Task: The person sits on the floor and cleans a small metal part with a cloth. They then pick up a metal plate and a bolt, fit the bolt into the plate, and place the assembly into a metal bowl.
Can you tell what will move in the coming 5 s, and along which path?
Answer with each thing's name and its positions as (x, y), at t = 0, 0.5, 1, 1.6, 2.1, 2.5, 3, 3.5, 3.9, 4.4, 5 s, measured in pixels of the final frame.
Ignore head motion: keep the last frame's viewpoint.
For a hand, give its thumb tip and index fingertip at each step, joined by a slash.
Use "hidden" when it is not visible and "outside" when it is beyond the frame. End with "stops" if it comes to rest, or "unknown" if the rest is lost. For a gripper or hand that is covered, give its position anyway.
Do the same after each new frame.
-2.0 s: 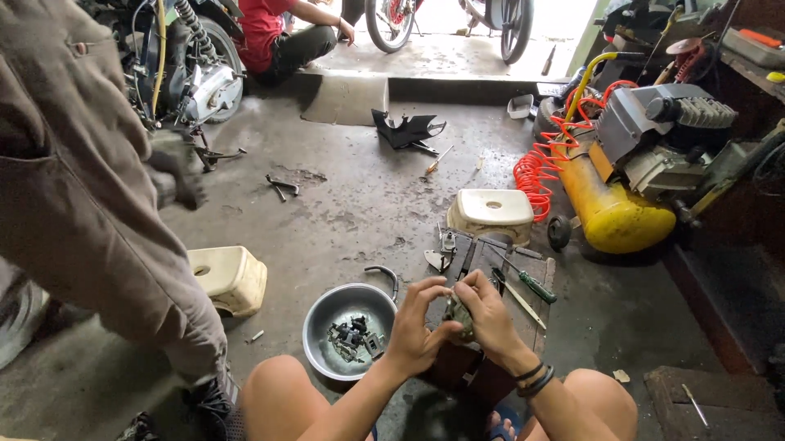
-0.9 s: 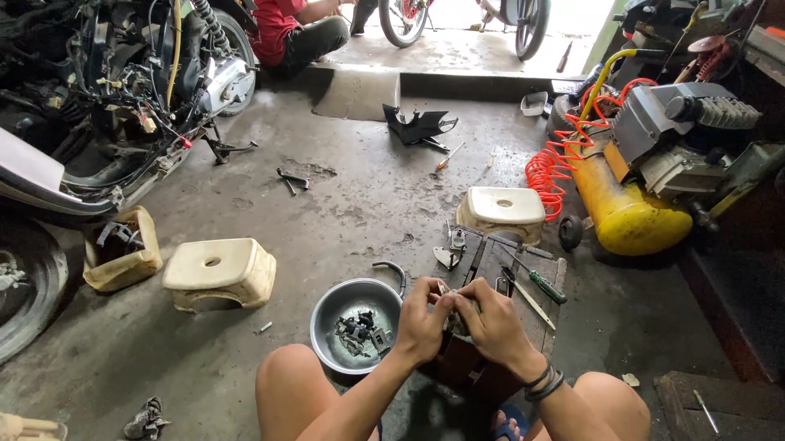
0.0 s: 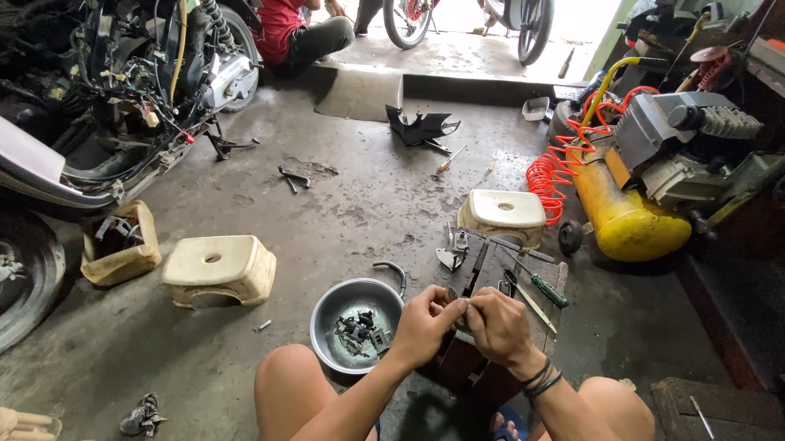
dirty beige cloth rag: (464, 318) (472, 316) (476, 325) (512, 291) (505, 295) (524, 270) (575, 255) (569, 247) (554, 278) stops
metal cover with curved pipe: (449, 298) (453, 296) (458, 304) (435, 272) (427, 288) (432, 292) (439, 300) stops
left hand: (467, 301)/(455, 307) (471, 304)/(454, 305) (469, 311)/(451, 293) (432, 273)/(436, 262) (413, 269)/(440, 283) (422, 272)/(443, 292) (437, 283)/(448, 299) (442, 286)/(451, 299) stops
right hand: (467, 307)/(473, 307) (474, 296)/(478, 302) (479, 286)/(478, 301) (511, 275)/(516, 267) (503, 278)/(503, 271) (530, 270)/(531, 261) (578, 257)/(591, 246) (549, 265)/(552, 254) (508, 288)/(504, 285) (512, 299)/(502, 296) (517, 301)/(502, 294)

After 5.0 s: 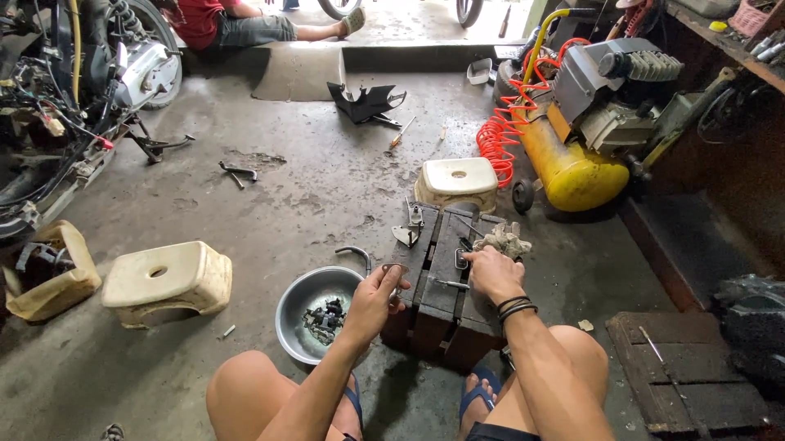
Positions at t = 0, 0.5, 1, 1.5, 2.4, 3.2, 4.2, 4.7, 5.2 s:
dirty beige cloth rag: (505, 240) (505, 240) (494, 243) (514, 214) (509, 206) (496, 231) stops
metal cover with curved pipe: (395, 281) (396, 281) (393, 282) (395, 281) (395, 282) (393, 281) (386, 274) (396, 279) (418, 265)
left hand: (397, 268)/(407, 275) (398, 268)/(408, 275) (396, 268)/(407, 276) (396, 268)/(407, 275) (397, 269)/(407, 278) (365, 254)/(403, 260) (361, 259)/(392, 251) (379, 270)/(394, 251) (424, 292)/(400, 246)
right hand: (476, 267)/(462, 262) (469, 257)/(458, 250) (498, 249)/(502, 232) (520, 228)/(531, 229) (513, 230)/(519, 224) (469, 246)/(470, 236) (432, 268)/(434, 274) (408, 299)/(411, 310) (421, 280)/(416, 294)

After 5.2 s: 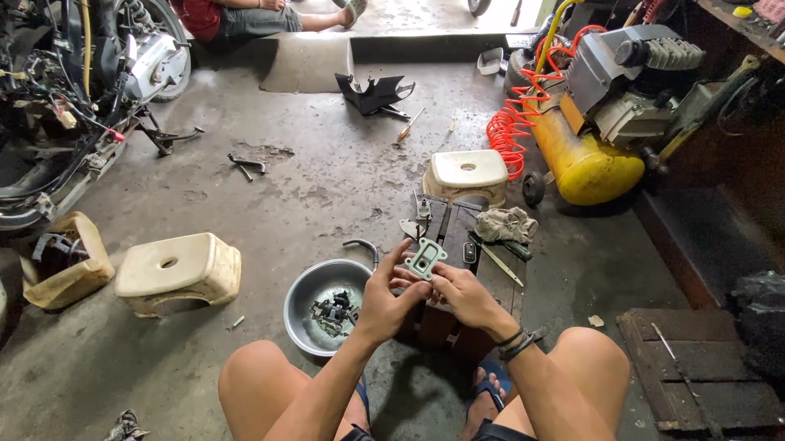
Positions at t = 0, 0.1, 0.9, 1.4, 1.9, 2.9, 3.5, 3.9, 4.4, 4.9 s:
metal cover with curved pipe: (424, 258) (425, 259) (422, 275) (405, 269) (404, 275) (408, 270) (413, 273) (410, 280) (412, 271) (411, 268)
left hand: (430, 285)/(407, 239) (439, 294)/(409, 239) (440, 294)/(417, 250) (416, 269)/(397, 238) (388, 264)/(399, 240) (391, 253)/(417, 255) (403, 259)/(413, 267) (403, 257)/(414, 278) (419, 274)/(415, 265) (414, 278)/(414, 266)
right hand: (428, 273)/(423, 287) (428, 273)/(418, 282) (428, 288)/(425, 293) (423, 281)/(424, 274) (411, 297)/(416, 278) (423, 281)/(417, 269) (419, 283)/(418, 269) (419, 288)/(422, 279) (431, 279)/(434, 271) (432, 278)/(435, 271)

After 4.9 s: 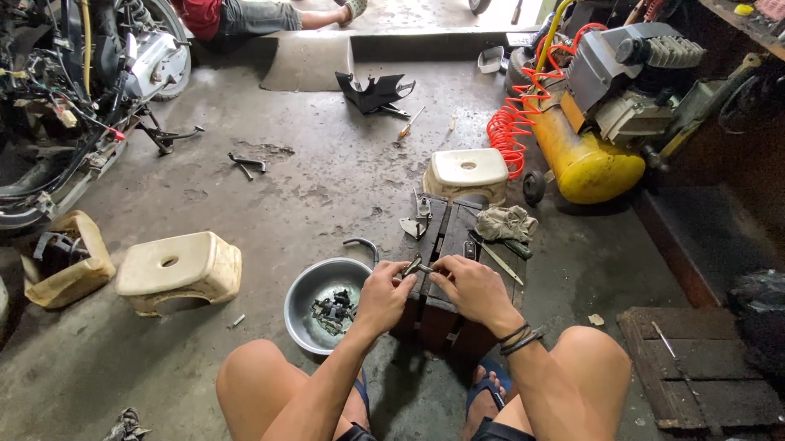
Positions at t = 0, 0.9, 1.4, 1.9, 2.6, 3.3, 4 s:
metal cover with curved pipe: (412, 267) (424, 265) (437, 245) stops
metal housing with straight spout: (423, 207) (423, 207) (423, 207) (456, 180) (445, 141) (449, 140) (433, 145)
left hand: (414, 277)/(415, 265) (410, 275)/(410, 261) (416, 225)/(416, 194) (430, 188)/(426, 178) (452, 204)/(447, 177) (447, 212)/(448, 185) (440, 214)/(438, 195)
right hand: (433, 277)/(436, 270) (436, 255)/(444, 258) (456, 197)/(457, 193) (460, 190)/(463, 188) (463, 201)/(468, 191) (469, 194)/(456, 190) (453, 202)/(452, 189)

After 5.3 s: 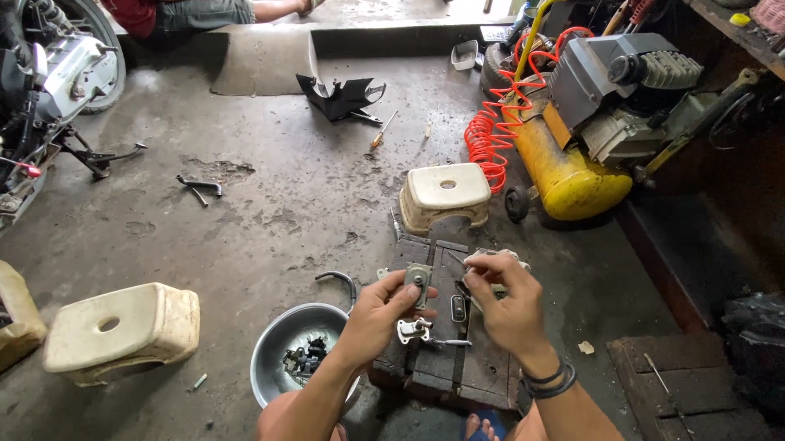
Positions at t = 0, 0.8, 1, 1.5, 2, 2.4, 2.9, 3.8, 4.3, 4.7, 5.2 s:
metal housing with straight spout: (417, 282) (421, 288) (425, 287) (432, 286) (439, 295) (442, 297) (439, 295) (440, 295) (433, 288) stops
left hand: (418, 290)/(431, 281) (425, 296)/(423, 286) (429, 297)/(425, 278) (436, 303)/(418, 252) (441, 313)/(419, 258) (443, 314)/(423, 264) (441, 314)/(421, 259) (440, 310)/(425, 267) (433, 303)/(422, 270) (438, 306)/(420, 260) (429, 302)/(420, 266)
right hand: (469, 276)/(469, 265) (444, 300)/(444, 280) (437, 300)/(443, 286) (450, 295)/(449, 277) (447, 298)/(436, 282) (450, 298)/(435, 282) (448, 299)/(439, 286) (452, 296)/(441, 286) (446, 306)/(444, 267) (449, 305)/(448, 267) (442, 307)/(455, 269)

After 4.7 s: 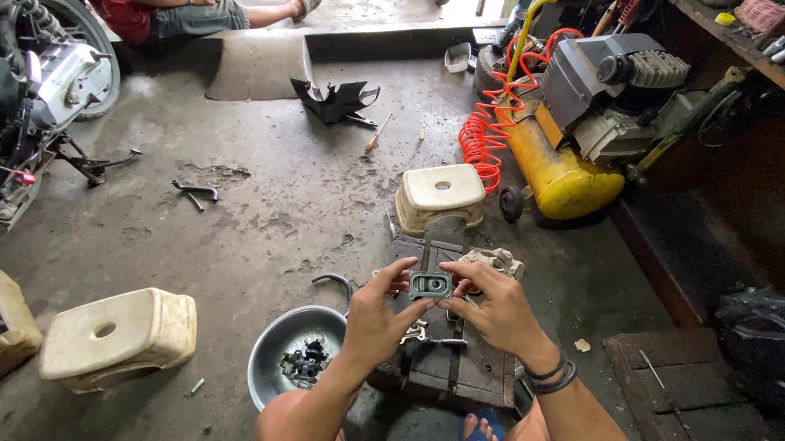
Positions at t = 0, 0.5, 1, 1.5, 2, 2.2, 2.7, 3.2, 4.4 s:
metal cover with curved pipe: (415, 332) (415, 332) (415, 332) (415, 332) (415, 332) (415, 332) (415, 332) (415, 332) (520, 215)
metal housing with straight spout: (430, 285) (428, 286) (423, 287) (419, 291) (420, 298) (428, 299) (427, 253) (412, 262) (412, 262)
left hand: (432, 304)/(414, 259) (423, 301)/(414, 265) (415, 294)/(413, 281) (404, 293)/(408, 283) (407, 297)/(408, 290) (411, 300)/(414, 292) (366, 261)/(359, 247) (360, 271)/(358, 260) (384, 278)/(385, 265)
right hand: (443, 303)/(442, 266) (436, 306)/(448, 268) (441, 308)/(453, 294) (431, 323)/(441, 295) (435, 320)/(444, 293) (447, 307)/(454, 290) (443, 256)/(445, 254) (427, 273)/(430, 265) (510, 244)/(488, 257)

